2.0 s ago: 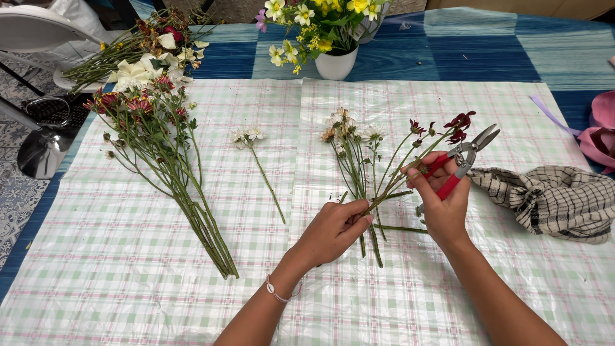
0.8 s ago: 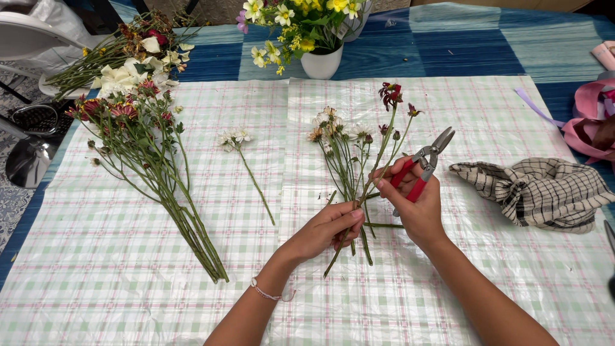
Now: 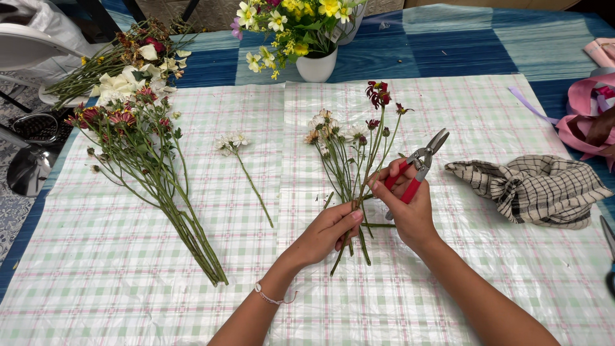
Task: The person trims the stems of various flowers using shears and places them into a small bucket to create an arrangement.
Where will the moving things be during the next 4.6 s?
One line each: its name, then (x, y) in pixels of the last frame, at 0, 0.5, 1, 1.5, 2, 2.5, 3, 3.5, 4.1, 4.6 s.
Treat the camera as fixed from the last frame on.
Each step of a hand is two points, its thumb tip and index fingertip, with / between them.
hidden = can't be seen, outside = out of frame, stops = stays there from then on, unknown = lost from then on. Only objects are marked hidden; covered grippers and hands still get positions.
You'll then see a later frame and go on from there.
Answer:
red-handled pruning shears: (419, 161) (421, 160) (381, 179) (397, 166) (395, 169) (371, 179) (374, 180) (353, 205) (362, 182) (378, 172)
dark red flower stem: (366, 176) (349, 178) (334, 160) (338, 160) (337, 161) (243, 142) (265, 148) (250, 144) (239, 168) (249, 168)
left hand: (357, 212)/(355, 230) (347, 201)/(356, 221) (337, 197)/(346, 187) (352, 212)/(345, 176) (354, 212)/(348, 178) (279, 165)/(263, 145) (328, 185)/(302, 149) (292, 175)/(286, 166) (259, 192)/(246, 192) (330, 197)/(322, 193)
right hand: (370, 182)/(391, 175) (376, 183)/(394, 173) (370, 192)/(374, 174) (360, 191)/(371, 183) (357, 193)/(369, 183) (348, 205)/(350, 193) (345, 207)/(351, 195) (343, 214)/(344, 203) (354, 202)/(363, 191) (363, 200)/(366, 183)

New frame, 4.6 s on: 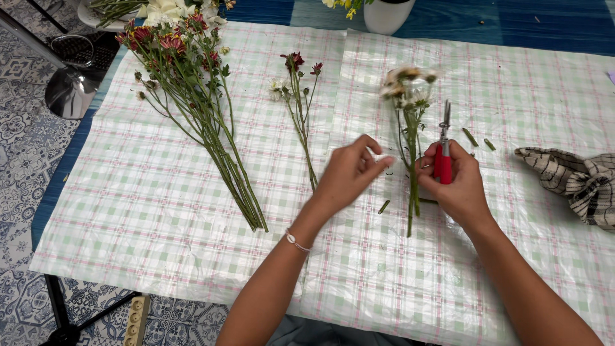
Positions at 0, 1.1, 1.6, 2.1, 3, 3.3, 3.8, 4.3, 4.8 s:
red-handled pruning shears: (443, 146) (517, 139) (492, 142) (520, 127) (527, 130) (510, 131) (462, 144) (411, 173) (401, 179)
peach flower stem: (407, 135) (398, 140) (386, 127) (380, 118) (362, 116) (356, 113) (359, 122) (281, 103) (298, 105)
branching white daisy stem: (413, 149) (480, 125) (462, 128) (480, 126) (479, 131) (468, 130) (444, 154) (453, 149) (453, 149)
left hand: (392, 165)/(380, 159) (377, 184)/(376, 175) (363, 165)/(353, 158) (358, 156)/(351, 160) (350, 148)/(343, 152) (358, 144)/(351, 142) (381, 149)/(367, 140) (331, 117)/(312, 111) (343, 119)/(324, 114)
right hand: (418, 173)/(426, 156) (466, 143)/(491, 141) (449, 151)/(473, 140) (470, 141)/(499, 128) (468, 145)/(494, 135) (458, 146)/(485, 133) (442, 155)/(452, 147) (403, 189)/(393, 204) (392, 201)/(392, 213)

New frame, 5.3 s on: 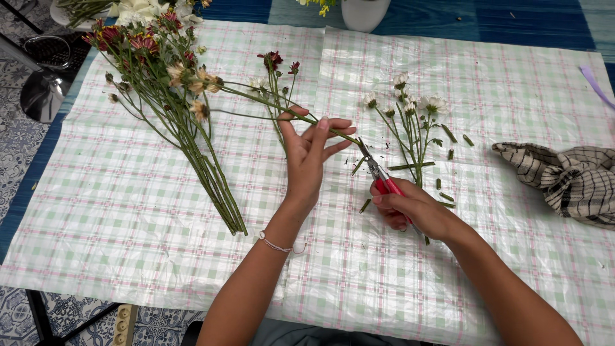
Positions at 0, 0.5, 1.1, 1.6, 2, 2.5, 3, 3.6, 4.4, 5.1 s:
red-handled pruning shears: (381, 176) (382, 173) (437, 146) (418, 155) (415, 158) (440, 131) (446, 138) (425, 144) (404, 149) (401, 152)
peach flower stem: (277, 106) (279, 108) (320, 92) (347, 110) (313, 116) (283, 117) stops
branching white daisy stem: (416, 154) (416, 154) (416, 154) (416, 154) (416, 154) (418, 144) (431, 160) (366, 155) (367, 131) (363, 134)
leafy single white flower sprig: (426, 144) (426, 144) (426, 144) (426, 144) (426, 144) (430, 154) (439, 130) stops
left hand: (321, 120)/(307, 111) (329, 124)/(310, 108) (365, 150)/(353, 133) (368, 153)/(357, 138) (323, 150)/(315, 138) (290, 153)/(277, 127) (347, 151)/(343, 152) (373, 155)/(373, 151) (353, 147)/(359, 139) (351, 145)/(358, 138)
right hand: (372, 202)/(379, 207) (378, 191)/(388, 203) (393, 166)/(403, 161) (379, 181)/(392, 169) (381, 178)/(393, 168) (424, 153)/(448, 146) (430, 164)/(448, 149) (385, 176)/(400, 160) (394, 172)/(409, 163) (395, 176)/(417, 168)

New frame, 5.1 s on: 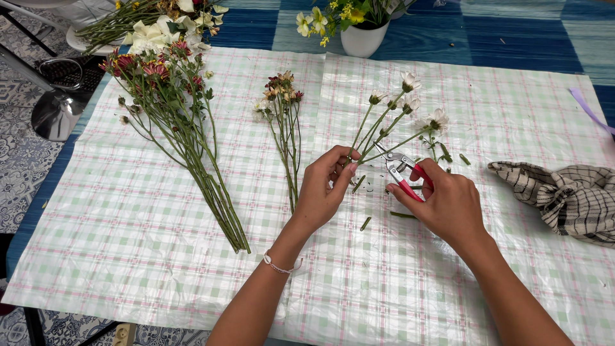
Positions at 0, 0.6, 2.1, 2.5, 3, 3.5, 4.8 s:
red-handled pruning shears: (401, 169) (400, 166) (401, 165) (398, 168) (396, 173) (398, 174) (383, 181)
branching white daisy stem: (363, 156) (362, 155) (362, 152) (363, 154) (359, 159) (337, 146) (359, 154)
left hand: (352, 163)/(359, 156) (350, 163)/(356, 156) (348, 160)/(354, 155) (350, 163)/(356, 157) (348, 174)/(351, 165) (334, 157)/(332, 151) (352, 158)/(357, 162)
right hand: (395, 193)/(416, 185) (393, 191)/(415, 182) (393, 189)/(418, 182) (394, 193)/(415, 178) (398, 197)/(416, 167) (399, 201)/(408, 185) (375, 195)/(375, 220)

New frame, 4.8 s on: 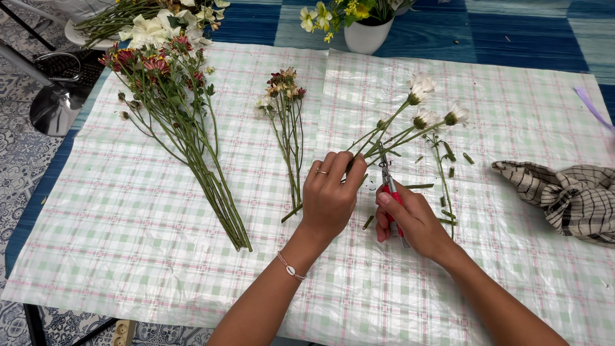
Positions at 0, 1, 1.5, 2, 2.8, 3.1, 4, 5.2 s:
red-handled pruning shears: (387, 182) (394, 178) (397, 177) (398, 178) (472, 164) (483, 159) (467, 168) (423, 173)
branching white daisy stem: (363, 154) (383, 154) (379, 149) (384, 147) (387, 157) (405, 174) (363, 150) (354, 153)
left hand: (356, 157)/(361, 162) (370, 175)/(379, 159) (363, 171)/(373, 157) (364, 171)/(374, 156) (370, 177)/(382, 165) (381, 189)/(400, 180) (362, 163)/(361, 147) (323, 137)/(331, 143)
right hand: (379, 195)/(379, 220) (386, 188)/(383, 220) (392, 187)/(392, 212) (390, 186)/(386, 210) (427, 167)/(441, 168) (423, 167)/(448, 169) (414, 174)/(434, 171) (380, 207)/(403, 194)

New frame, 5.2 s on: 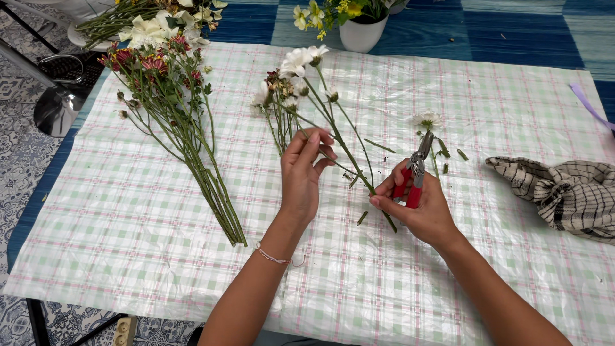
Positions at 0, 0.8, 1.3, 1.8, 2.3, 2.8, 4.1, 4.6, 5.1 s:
red-handled pruning shears: (415, 168) (423, 167) (427, 161) (374, 187) (373, 187) (372, 189) (426, 156) (402, 173) (356, 169)
branching white daisy stem: (346, 149) (346, 135) (349, 132) (258, 113) (260, 114) (259, 113) (335, 129) (332, 129) (308, 130)
left hand: (315, 133)/(324, 139) (290, 130)/(297, 139) (377, 173)/(379, 165) (316, 134)/(318, 133) (318, 135)/(321, 135) (316, 133)/(319, 134) (374, 173)/(376, 167) (353, 157)/(349, 149) (305, 132)/(295, 121)
right hand: (373, 202)/(396, 189) (374, 198)/(401, 186) (382, 188)/(399, 176) (368, 205)/(354, 211) (368, 209)/(361, 215) (366, 211)/(362, 220) (385, 183)/(397, 173) (368, 200)/(382, 187) (334, 198)/(341, 182)

